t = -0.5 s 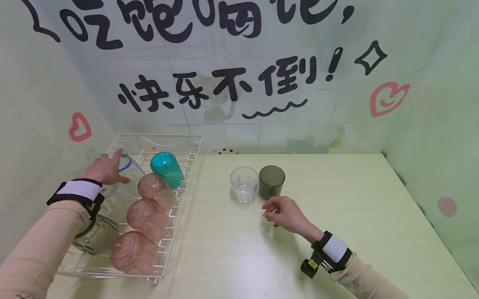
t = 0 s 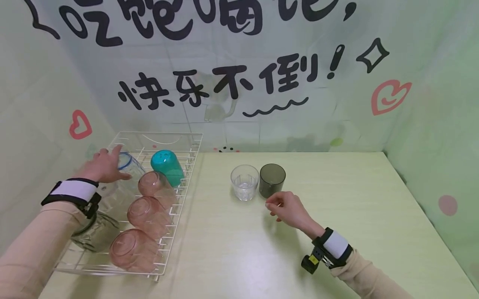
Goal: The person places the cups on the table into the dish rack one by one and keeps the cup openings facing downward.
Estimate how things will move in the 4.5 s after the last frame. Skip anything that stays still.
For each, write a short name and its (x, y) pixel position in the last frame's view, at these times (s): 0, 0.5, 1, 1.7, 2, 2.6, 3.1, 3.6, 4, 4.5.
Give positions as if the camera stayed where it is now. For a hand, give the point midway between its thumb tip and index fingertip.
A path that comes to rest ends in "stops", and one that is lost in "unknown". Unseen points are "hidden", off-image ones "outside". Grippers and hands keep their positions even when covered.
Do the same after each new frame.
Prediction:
dark gray translucent tumbler: (272, 180) (272, 180) (272, 180) (272, 180) (271, 181) (272, 182) (276, 188) (279, 194) (279, 196) (267, 195)
left hand: (127, 161) (125, 152) (144, 152) (177, 161) (193, 170) (209, 182) (213, 188) (214, 190) (216, 191) (229, 194)
right hand: (263, 203) (271, 190) (279, 182) (278, 173) (276, 173) (276, 179) (281, 185) (284, 189) (284, 191) (273, 189)

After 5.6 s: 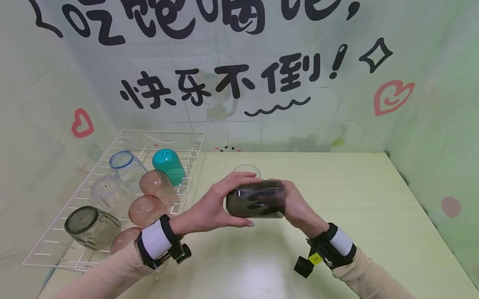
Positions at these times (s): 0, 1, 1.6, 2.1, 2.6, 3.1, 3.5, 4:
dark gray translucent tumbler: (256, 199) (239, 196) (209, 174) (193, 156) (177, 139) (170, 132) (171, 129) (176, 139)
left hand: (253, 201) (238, 196) (209, 175) (193, 158) (178, 141) (170, 132) (170, 128) (174, 135)
right hand: (253, 192) (256, 193) (261, 193) (266, 195) (269, 196) stops

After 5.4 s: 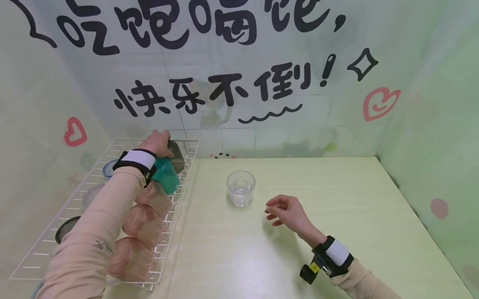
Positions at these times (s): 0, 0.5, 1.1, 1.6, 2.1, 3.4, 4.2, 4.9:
short clear faceted glass: (241, 189) (241, 189) (241, 189) (241, 189) (241, 189) (241, 189) (245, 190) (255, 200)
left hand: (171, 147) (169, 146) (170, 142) (178, 139) (187, 146) (210, 179) (214, 185) (213, 186)
right hand: (263, 205) (264, 205) (262, 204) (262, 202) (262, 198) (249, 185) (253, 191) (261, 199)

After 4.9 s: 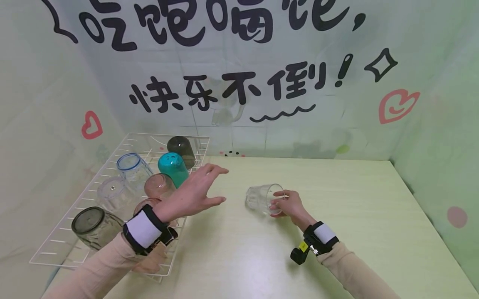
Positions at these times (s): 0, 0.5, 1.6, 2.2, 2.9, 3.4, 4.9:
short clear faceted glass: (264, 199) (262, 200) (252, 198) (252, 199) (250, 199) (249, 198) (218, 181)
left hand: (224, 184) (226, 188) (241, 195) (248, 197) (247, 198) (245, 196) (216, 182)
right hand: (270, 198) (267, 196) (253, 192) (249, 191) (248, 193) (246, 192) (262, 200)

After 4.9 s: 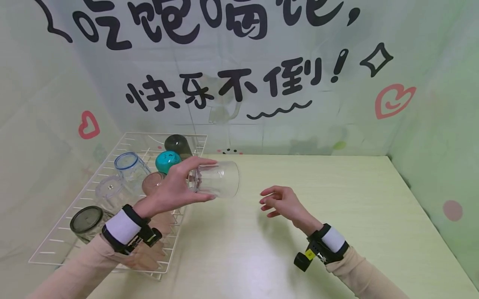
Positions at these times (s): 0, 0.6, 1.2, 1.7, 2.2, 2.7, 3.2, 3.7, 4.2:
short clear faceted glass: (215, 179) (176, 160) (153, 136) (140, 131) (141, 134) (144, 142) (147, 146) stops
left hand: (213, 179) (183, 160) (154, 137) (141, 128) (139, 131) (144, 139) (147, 143) (145, 146) (142, 151)
right hand: (259, 196) (267, 197) (269, 198) (269, 200) (269, 201) stops

